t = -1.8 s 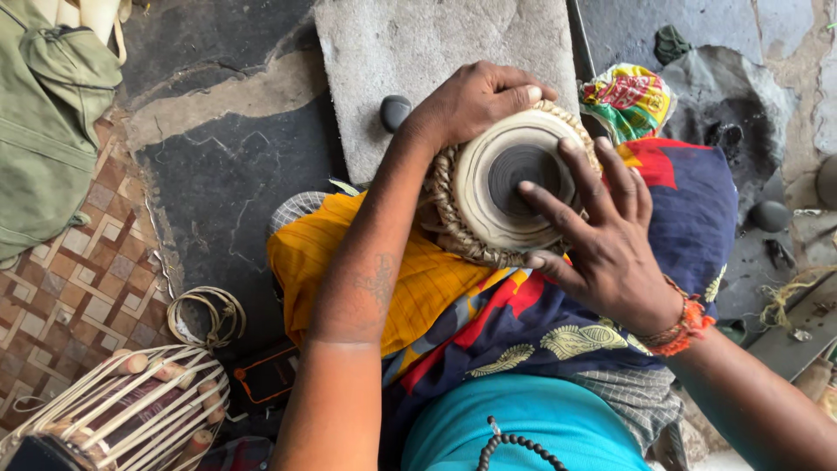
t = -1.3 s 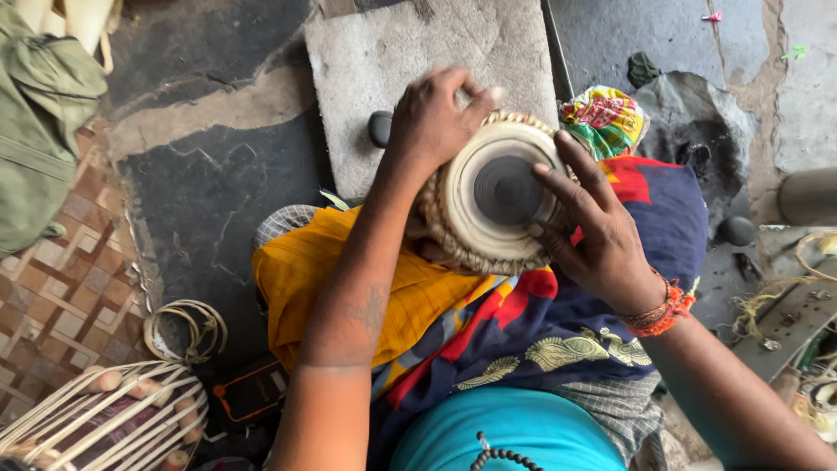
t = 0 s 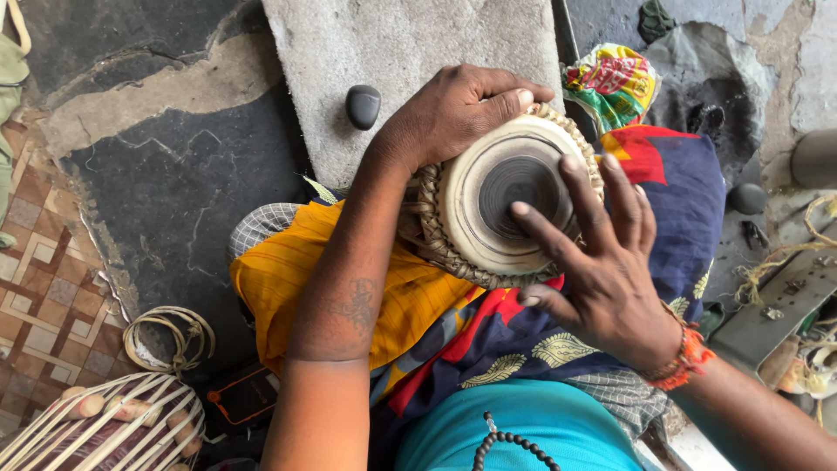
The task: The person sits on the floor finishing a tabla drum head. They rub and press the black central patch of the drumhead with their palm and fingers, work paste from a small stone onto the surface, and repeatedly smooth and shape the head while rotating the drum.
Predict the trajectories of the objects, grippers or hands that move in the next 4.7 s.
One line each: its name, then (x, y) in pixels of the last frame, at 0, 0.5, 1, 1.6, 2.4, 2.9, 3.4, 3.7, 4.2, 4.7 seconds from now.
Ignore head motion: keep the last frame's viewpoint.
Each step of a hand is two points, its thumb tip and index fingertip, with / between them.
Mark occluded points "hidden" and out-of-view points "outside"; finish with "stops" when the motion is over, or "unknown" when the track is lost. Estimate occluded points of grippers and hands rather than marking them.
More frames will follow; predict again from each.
small tabla drum with braided rim: (510, 196) (508, 198) (508, 197) (510, 192) (501, 165) (514, 186) (509, 175) (505, 179) stops
left hand: (527, 100)/(544, 94) (526, 100)/(542, 94) (523, 96)/(538, 89) (528, 86)/(516, 52) (478, 63)/(476, 66) (526, 92)/(539, 80) (491, 74)/(495, 62) (515, 80)/(517, 55) (509, 87)/(525, 77) (508, 75)/(494, 50)
right hand: (516, 289)/(516, 206) (511, 277)/(513, 202) (514, 267)/(516, 189) (542, 235)/(548, 166) (525, 237)/(532, 167) (522, 272)/(520, 198) (524, 247)/(535, 174) (543, 261)/(547, 182) (515, 266)/(517, 184) (545, 241)/(551, 171)

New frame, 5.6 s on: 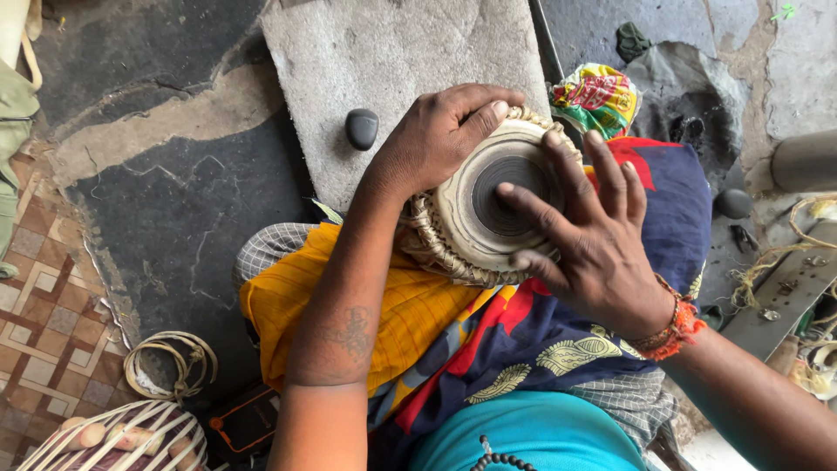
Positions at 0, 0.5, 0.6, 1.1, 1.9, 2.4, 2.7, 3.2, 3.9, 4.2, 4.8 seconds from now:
small tabla drum with braided rim: (500, 199) (499, 198) (500, 199) (500, 191) (496, 197) (497, 198) (496, 198) (497, 198) (489, 195) (484, 185) (482, 200)
left hand: (503, 110)/(516, 98) (504, 110)/(517, 99) (503, 109)/(516, 98) (471, 97)/(460, 89) (493, 108)/(511, 95) (498, 108)/(513, 95) (493, 107)/(511, 93) (490, 107)/(508, 93) (468, 95)/(491, 83) (447, 96)/(470, 93) (480, 142)/(466, 83)
right hand: (514, 267)/(508, 195) (514, 266)/(514, 192) (509, 277)/(511, 199) (524, 256)/(525, 192) (511, 267)/(504, 195) (509, 266)/(513, 192) (507, 263)/(511, 188) (501, 276)/(506, 202) (492, 244)/(498, 172) (399, 328)/(329, 280) (766, 69)/(789, 45)

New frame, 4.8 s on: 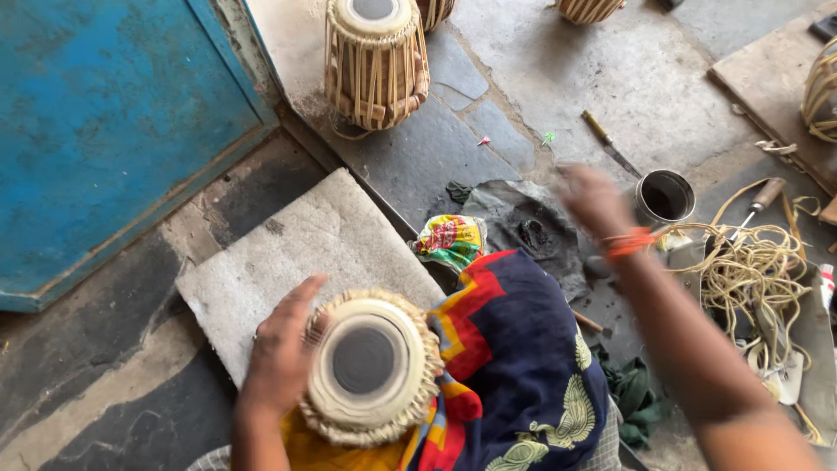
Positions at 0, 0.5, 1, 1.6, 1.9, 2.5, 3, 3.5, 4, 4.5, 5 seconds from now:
small tabla drum with braided rim: (369, 366) (342, 367) (354, 363) (355, 363) (367, 360) (363, 364) (353, 352) (368, 350) (384, 341) (371, 334) (368, 335)
dark grey plastic sheet with black paste: (534, 233) (534, 233) (534, 233) (519, 215) (523, 214) (521, 220) (515, 232) stops
left hand: (344, 325)/(327, 284) (388, 372)/(370, 323) (381, 324)/(361, 267) (372, 348)/(348, 297) (401, 327)/(361, 269) (379, 327)/(338, 278) (399, 345)/(391, 312) (406, 309)/(372, 278) (394, 295)/(342, 259) (428, 325)/(407, 277) (422, 325)/(406, 279)
right hand: (545, 185)/(550, 167) (631, 199)/(644, 196) (579, 215)/(576, 202) (518, 252)/(530, 209) (524, 239)/(531, 208) (551, 217)/(554, 217) (599, 359)/(601, 348) (588, 355)/(596, 351) (595, 353)/(596, 354) (598, 351)/(601, 341) (595, 354)/(599, 350)

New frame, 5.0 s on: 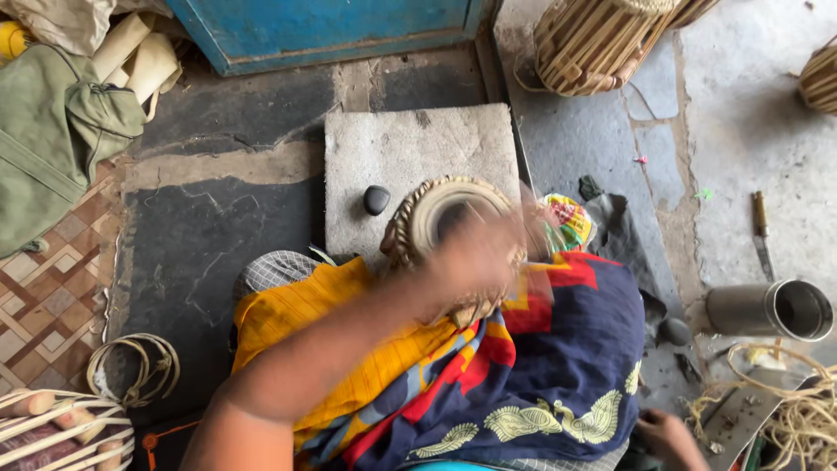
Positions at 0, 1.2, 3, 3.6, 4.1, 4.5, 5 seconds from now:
small tabla drum with braided rim: (452, 246) (467, 256) (467, 256) (459, 260) (475, 261) (478, 251) (476, 261)
smooth black polishing stone: (375, 200) (357, 187) hidden hidden hidden hidden hidden
left hand: (503, 266)/(514, 221) (400, 190)/(390, 172) (499, 349)/(511, 336) (422, 227)/(422, 196) stops
right hand: (620, 402)/(623, 403) (597, 408)/(616, 392) (536, 196)/(530, 186) (454, 220)/(459, 187) (464, 204)/(480, 178) (435, 263)/(442, 228) (448, 253)/(450, 218)

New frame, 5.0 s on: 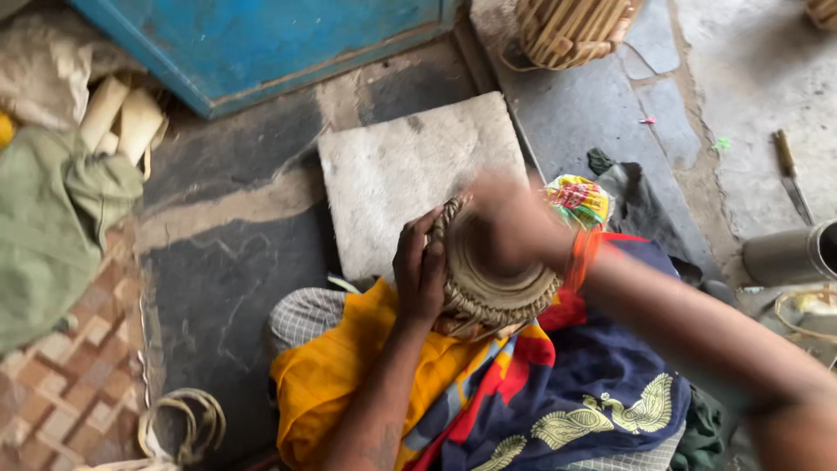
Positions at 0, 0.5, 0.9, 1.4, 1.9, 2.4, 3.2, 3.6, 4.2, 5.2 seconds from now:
small tabla drum with braided rim: (497, 266) (496, 263) (494, 250) (478, 255) (476, 263) (488, 255) (487, 260) (479, 259) (476, 258) (454, 264)
left hand: (435, 240)/(437, 210) (435, 239)/(436, 208) (433, 240)/(435, 208) (427, 212)/(430, 185) (458, 188)/(473, 190) (458, 203)/(476, 197) (461, 192)/(478, 187) (460, 190)/(475, 185) (454, 192)/(467, 186) (439, 185)/(451, 184)
right hand: (467, 265)/(463, 229) (464, 213)/(468, 185) (458, 269)/(455, 237) (467, 246)/(465, 214) (459, 233)/(460, 204) (447, 275)/(439, 247) (475, 292)/(478, 264) (460, 274)/(470, 244) (458, 269)/(463, 243) (443, 229)/(452, 187)

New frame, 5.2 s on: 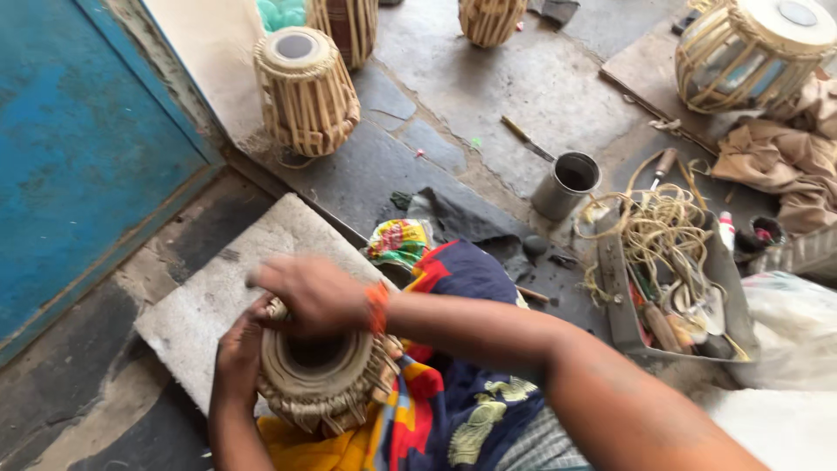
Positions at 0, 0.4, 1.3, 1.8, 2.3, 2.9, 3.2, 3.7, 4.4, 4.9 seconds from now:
small tabla drum with braided rim: (324, 366) (334, 350) (310, 355) (316, 351) (312, 351) (330, 352) (318, 352) (319, 350) (320, 353) (292, 347)
left hand: (259, 311)/(277, 301) (282, 335)/(259, 314) (319, 293)/(318, 293) (300, 278)/(300, 289) (301, 283)/(299, 294) (296, 287)/(295, 300) (312, 290)/(309, 303) (293, 269)/(289, 285) (327, 277)/(322, 283) (311, 290)/(301, 293)
right hand: (263, 355)/(251, 315) (231, 335)/(209, 285) (364, 396)/(349, 295) (362, 393)/(349, 291) (359, 391)/(347, 289) (543, 136)/(540, 106) (686, 2)/outside outside (463, 248)/(452, 168) (333, 388)/(325, 285)

